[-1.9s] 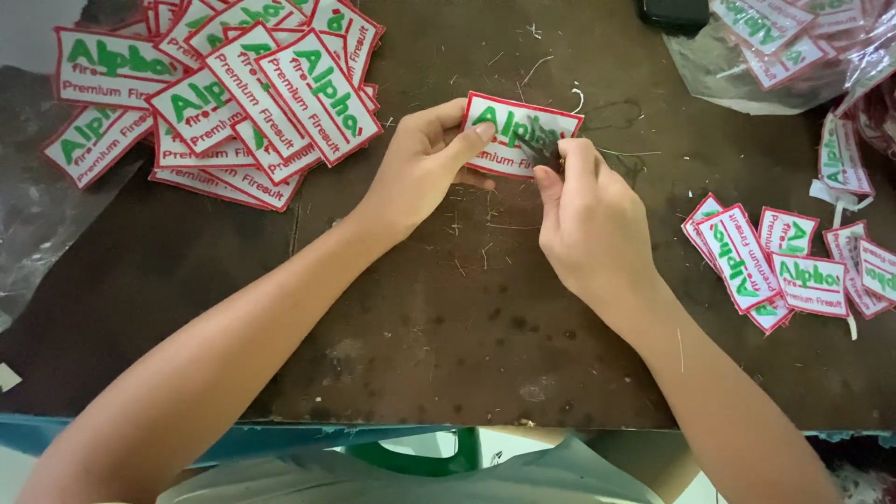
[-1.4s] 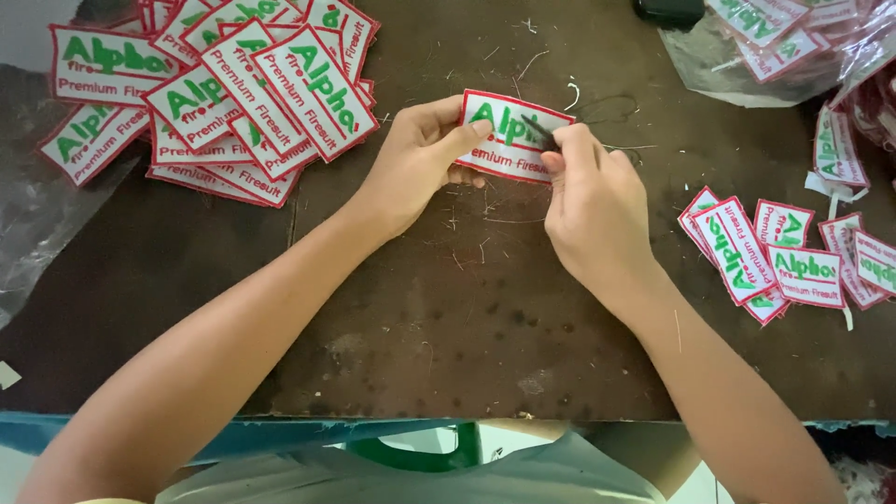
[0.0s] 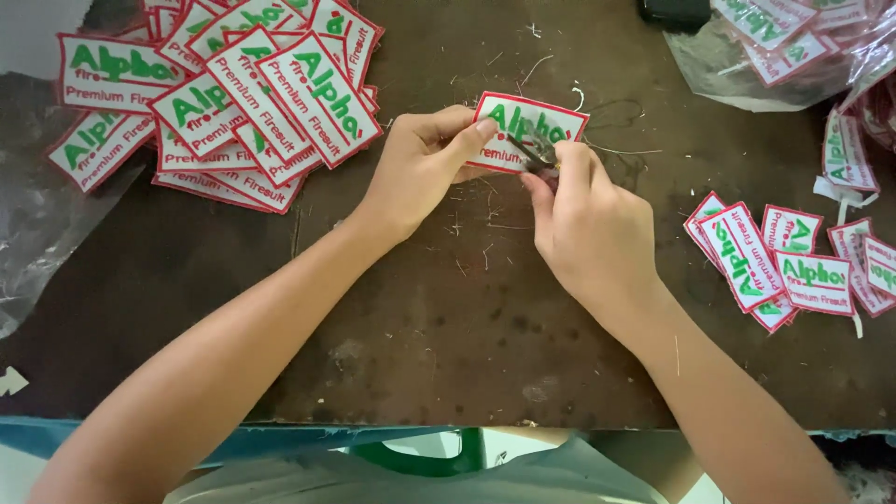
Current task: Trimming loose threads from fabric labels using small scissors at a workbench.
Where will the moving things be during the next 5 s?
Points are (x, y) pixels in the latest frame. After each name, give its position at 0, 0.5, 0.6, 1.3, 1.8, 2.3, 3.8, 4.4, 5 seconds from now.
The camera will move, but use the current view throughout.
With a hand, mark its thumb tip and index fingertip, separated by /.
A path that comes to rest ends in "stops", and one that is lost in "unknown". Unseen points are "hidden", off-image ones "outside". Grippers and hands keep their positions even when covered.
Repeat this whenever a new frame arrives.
red-bordered Alpha fabric label: (526, 136) (526, 133) (525, 132) (534, 127) (532, 145) (529, 123) (537, 126) (537, 120) (542, 138)
left hand: (490, 127)/(506, 118) (499, 129)/(513, 123) (499, 131)/(513, 124) (510, 137)/(517, 124) (514, 157)/(523, 143) (501, 133)/(508, 116) (505, 138)/(515, 117) (505, 146)/(511, 122) (509, 148)/(514, 135)
right hand: (527, 176)/(563, 152) (523, 170)/(558, 150) (523, 170)/(557, 149) (526, 172)/(559, 159) (525, 169)/(556, 158) (534, 174)/(555, 159) (532, 167)/(558, 151) (545, 156)/(572, 150) (540, 163)/(567, 143)

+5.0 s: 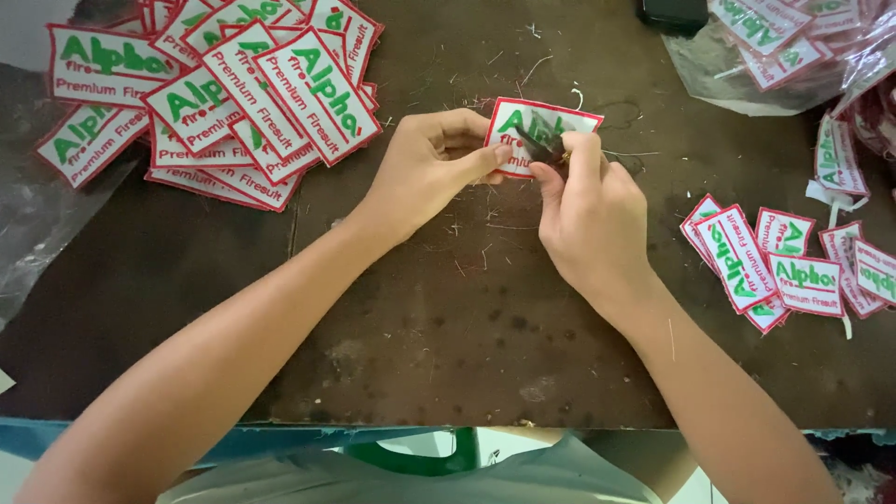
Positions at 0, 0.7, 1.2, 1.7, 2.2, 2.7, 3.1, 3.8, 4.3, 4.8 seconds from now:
red-bordered Alpha fabric label: (543, 140) (543, 128) (540, 126) (542, 133) (541, 111) (540, 115) (544, 118) (534, 115) (531, 96) (536, 110)
left hand: (510, 149)/(514, 136) (504, 139)/(512, 123) (506, 141)/(513, 123) (507, 137)/(515, 135) (504, 134)/(509, 127) (507, 139)/(512, 122) (507, 138)/(514, 119) (502, 138)/(511, 125) (491, 127)/(498, 111) (498, 136)/(501, 120)

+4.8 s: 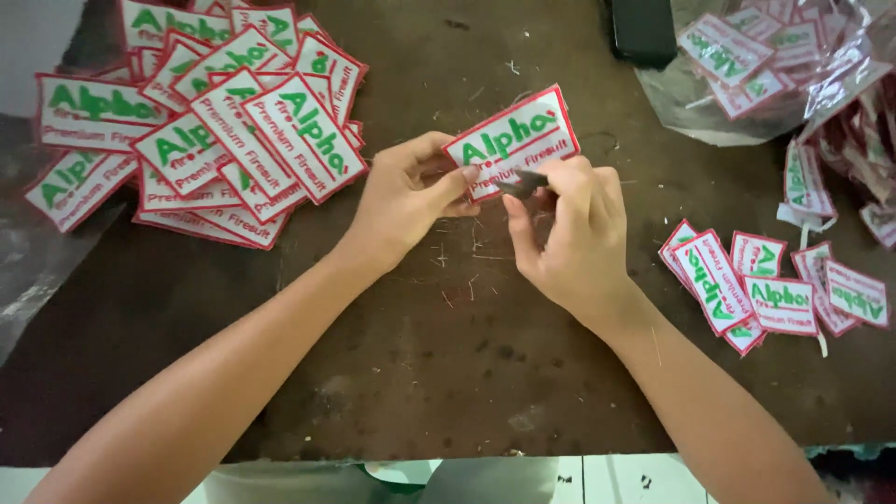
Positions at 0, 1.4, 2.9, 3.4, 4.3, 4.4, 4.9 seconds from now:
red-bordered Alpha fabric label: (514, 144) (502, 138) (509, 177) (524, 163) (516, 148) (515, 147) (508, 148)
small metal thread snips: (526, 185) (534, 270) (593, 183) (616, 158) (523, 192) (520, 190) (516, 179)
left hand: (478, 168)/(480, 153) (468, 155)/(478, 141) (491, 189)/(503, 150) (496, 189)/(504, 158) (484, 168)/(494, 154) stops
right hand: (501, 201)/(538, 180) (514, 237)/(524, 249) (544, 169)/(548, 159) (574, 148)/(610, 132) (505, 204)/(531, 195) (504, 203)/(529, 194) (516, 199)/(527, 188)

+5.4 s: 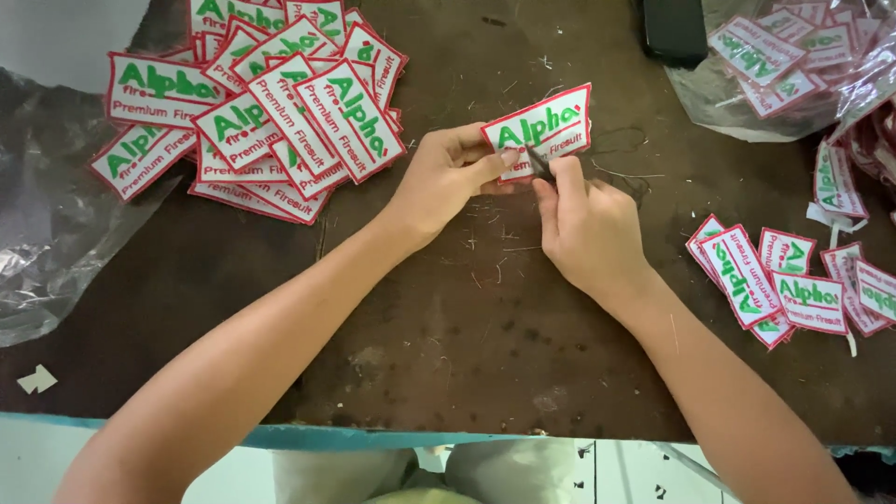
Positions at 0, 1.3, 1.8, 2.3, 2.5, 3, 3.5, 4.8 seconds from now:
red-bordered Alpha fabric label: (539, 133) (530, 126) (524, 117) (524, 118) (523, 114) (519, 123) (515, 143) (486, 78)
small metal thread snips: (542, 165) (558, 159) (565, 157) (542, 166) (534, 175) (595, 141) (599, 171) (586, 156)
left hand: (520, 151)/(526, 132) (518, 161)/(510, 135) (521, 153)/(509, 132) (517, 153)/(509, 126) (516, 151)/(509, 128) (512, 160)/(506, 122) (533, 171)/(527, 129) (496, 138)/(499, 125)
right hand: (539, 185)/(554, 180) (553, 180)/(565, 168) (559, 176)/(568, 173) (540, 184)/(555, 178) (538, 189)/(552, 186) (582, 156)/(585, 144) (564, 165)/(559, 174) (567, 168)/(596, 142)

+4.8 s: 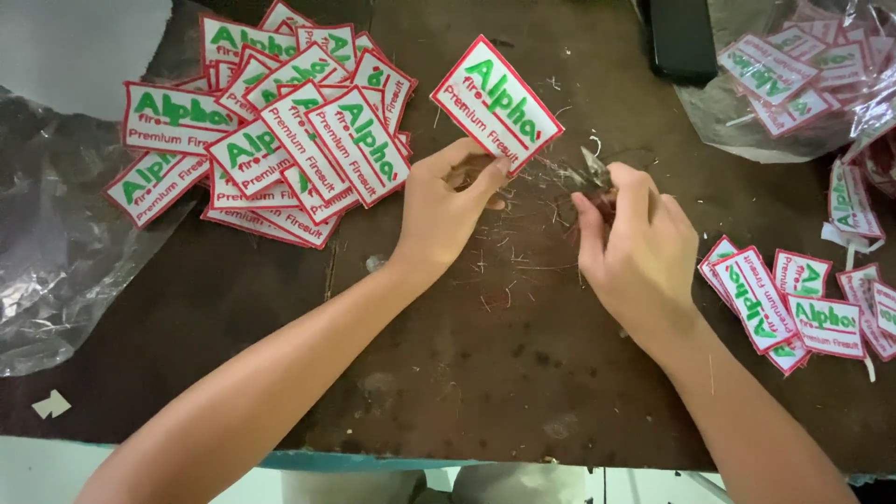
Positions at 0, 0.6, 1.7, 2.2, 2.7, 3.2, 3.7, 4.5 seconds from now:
red-bordered Alpha fabric label: (497, 105) (523, 122) (509, 113) (494, 114) (495, 123) (498, 121) (497, 120) (508, 125)
small metal thread snips: (598, 182) (567, 181) (548, 189) (545, 196) (547, 192) (545, 189) (551, 193) (566, 180)
left hand: (507, 164)/(509, 150) (526, 180)/(528, 168) (516, 167)/(512, 154) (515, 161)/(503, 148) (516, 165)/(502, 148) (518, 167)/(505, 154) (519, 165)/(508, 154) (514, 176)/(519, 174)
right hand: (579, 193)/(608, 168) (562, 199)/(586, 170) (545, 209)/(562, 184) (543, 218)/(559, 195) (544, 215)/(561, 192) (539, 215)/(559, 196) (547, 211)/(561, 197) (556, 198)/(580, 185)

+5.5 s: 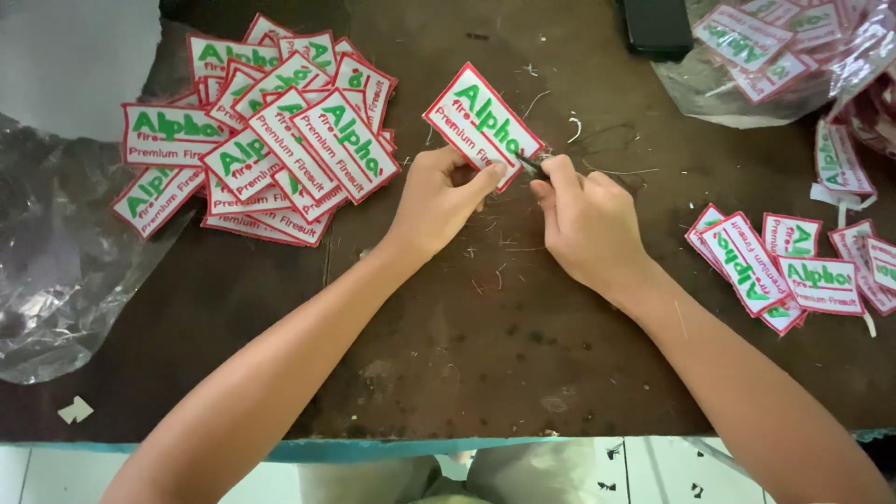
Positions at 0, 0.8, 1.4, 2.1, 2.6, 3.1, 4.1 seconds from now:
red-bordered Alpha fabric label: (484, 126) (478, 121) (322, 113) (346, 136) stops
small metal thread snips: (535, 168) (533, 165) (570, 142) (578, 133) (582, 135) (575, 138) (589, 172)
red-bordered Alpha fabric label: (745, 262) (745, 262) (745, 262) (745, 262) (743, 273) (787, 234) (496, 193)
left hand: (501, 169)/(499, 180) (495, 164)/(493, 169) (343, 115)/(375, 130) (724, 265)/(735, 245) (713, 281)/(750, 236) (757, 245)/(742, 221) (538, 208)/(523, 194)
right hand: (539, 188)/(551, 179) (536, 186)/(549, 175) (566, 166)/(585, 152) (574, 156)/(598, 147) (574, 159)/(598, 146) (563, 155)/(586, 139) (545, 188)/(546, 195)

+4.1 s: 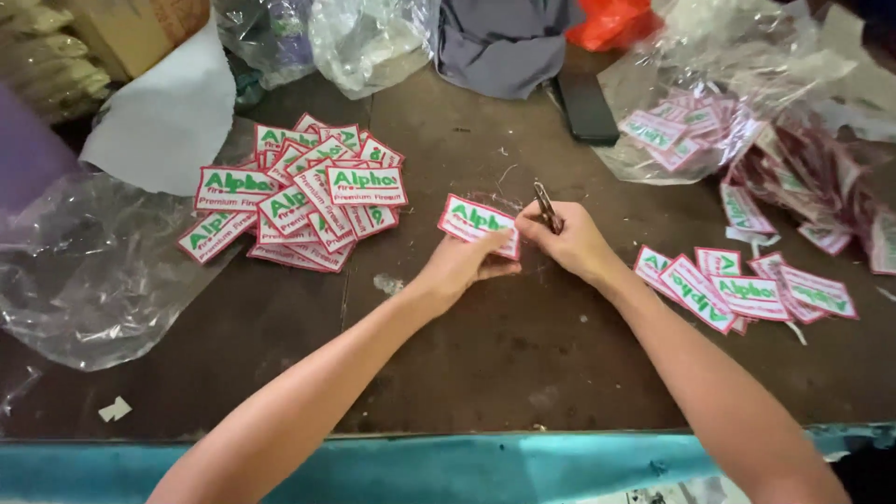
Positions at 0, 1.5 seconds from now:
small metal thread snips: (547, 209) (519, 230)
red-bordered Alpha fabric label: (480, 227) (470, 250)
right hand: (517, 221)/(519, 228) (501, 233)/(528, 243)

